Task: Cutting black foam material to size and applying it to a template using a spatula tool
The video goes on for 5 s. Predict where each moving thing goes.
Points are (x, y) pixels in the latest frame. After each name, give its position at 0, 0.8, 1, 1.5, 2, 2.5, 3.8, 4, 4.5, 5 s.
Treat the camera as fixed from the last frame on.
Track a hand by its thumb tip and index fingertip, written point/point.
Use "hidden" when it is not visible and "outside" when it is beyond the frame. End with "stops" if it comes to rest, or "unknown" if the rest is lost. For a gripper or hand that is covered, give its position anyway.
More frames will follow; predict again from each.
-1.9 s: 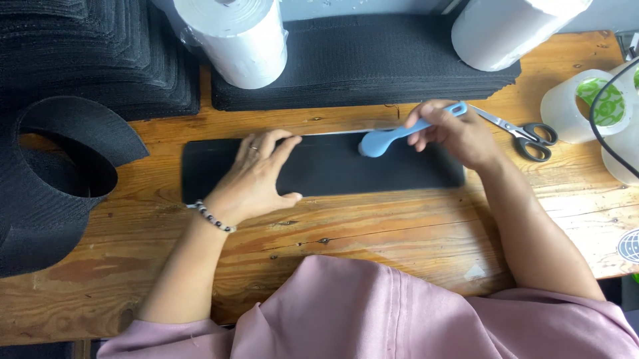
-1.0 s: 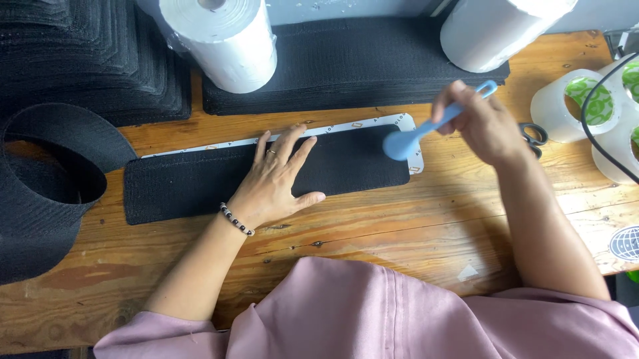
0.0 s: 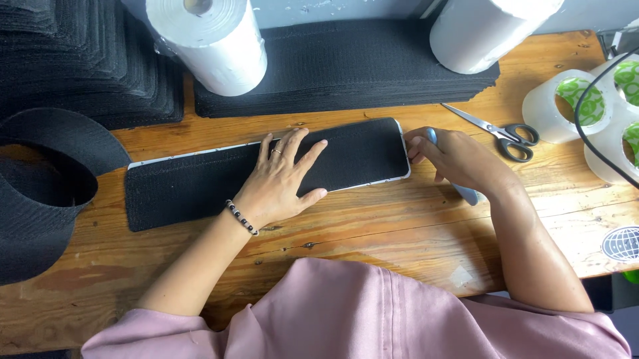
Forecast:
light blue plastic brush: (450, 168) (450, 169) (455, 166) (484, 125) (443, 158) (460, 141) (459, 117) (431, 111) (501, 112) (421, 117)
left hand: (322, 193)/(324, 143) (336, 196)/(344, 155) (338, 196)/(345, 155) (339, 195)/(341, 158) (337, 197)/(343, 160) (342, 196)/(346, 159) (338, 197)/(347, 160) stops
right hand: (417, 144)/(404, 141) (413, 143)/(402, 146) (420, 135)/(408, 143) (468, 98)/(464, 124) (404, 186)/(391, 144) (449, 123)/(435, 135) (493, 83)/(461, 104) (463, 91)/(442, 102) (518, 86)/(493, 112) (440, 101)/(425, 110)

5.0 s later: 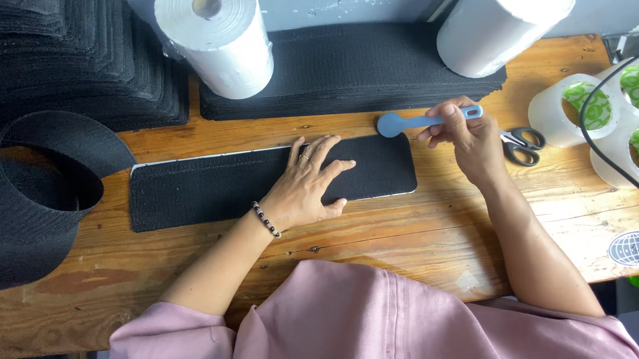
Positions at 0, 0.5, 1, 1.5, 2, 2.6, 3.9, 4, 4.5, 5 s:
light blue plastic brush: (427, 121) (480, 122) (447, 144) (507, 141) (502, 121) (438, 141) (432, 127) (433, 151) (436, 162) (438, 155)
right hand: (446, 105)/(431, 113) (461, 111)/(459, 116) (389, 136)/(392, 128) (438, 129)/(466, 138) (544, 78)/(499, 114) (459, 104)/(439, 136) (452, 103)/(435, 117) (446, 121)/(436, 140) (444, 127)/(436, 152) (449, 119)/(436, 141)

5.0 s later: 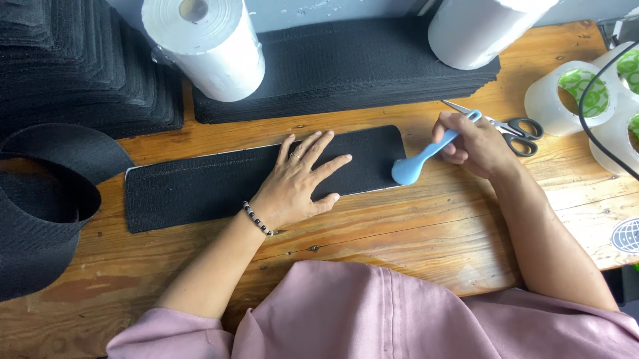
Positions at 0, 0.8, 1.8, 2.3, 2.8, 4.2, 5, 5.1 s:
light blue plastic brush: (434, 149) (434, 143) (432, 146) (429, 107) (475, 175) (444, 120) (420, 129) (435, 124)
right hand: (443, 113)/(432, 135) (446, 106)/(433, 130) (445, 106)/(429, 134) (453, 88)/(432, 98) (482, 153)/(465, 181) (469, 90)/(450, 108) (438, 101)/(419, 116) (458, 92)/(440, 111)

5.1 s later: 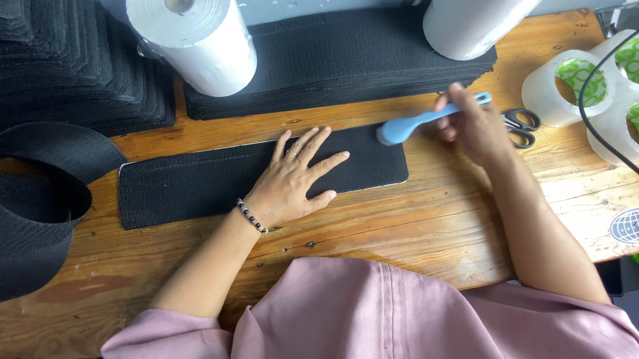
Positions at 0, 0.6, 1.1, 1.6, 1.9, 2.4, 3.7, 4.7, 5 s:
light blue plastic brush: (431, 117) (449, 123) (437, 147) (433, 110) (436, 149) (441, 144) (442, 105) (435, 147) (432, 133)
right hand: (454, 84)/(436, 103) (468, 86)/(456, 115) (444, 111)/(434, 140) (458, 82)/(436, 100) (442, 111)/(434, 137) (447, 104)/(438, 129) (468, 81)/(446, 94) (445, 111)/(434, 138) (451, 99)/(431, 122)

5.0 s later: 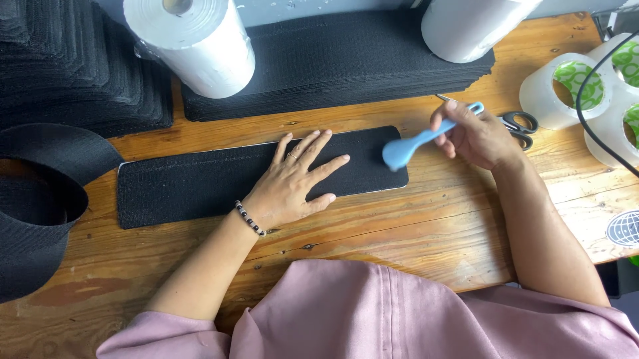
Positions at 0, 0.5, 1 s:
light blue plastic brush: (430, 135) (429, 151) (428, 153)
right hand: (450, 101)/(429, 124) (439, 112)/(427, 140) (435, 115)/(425, 144)

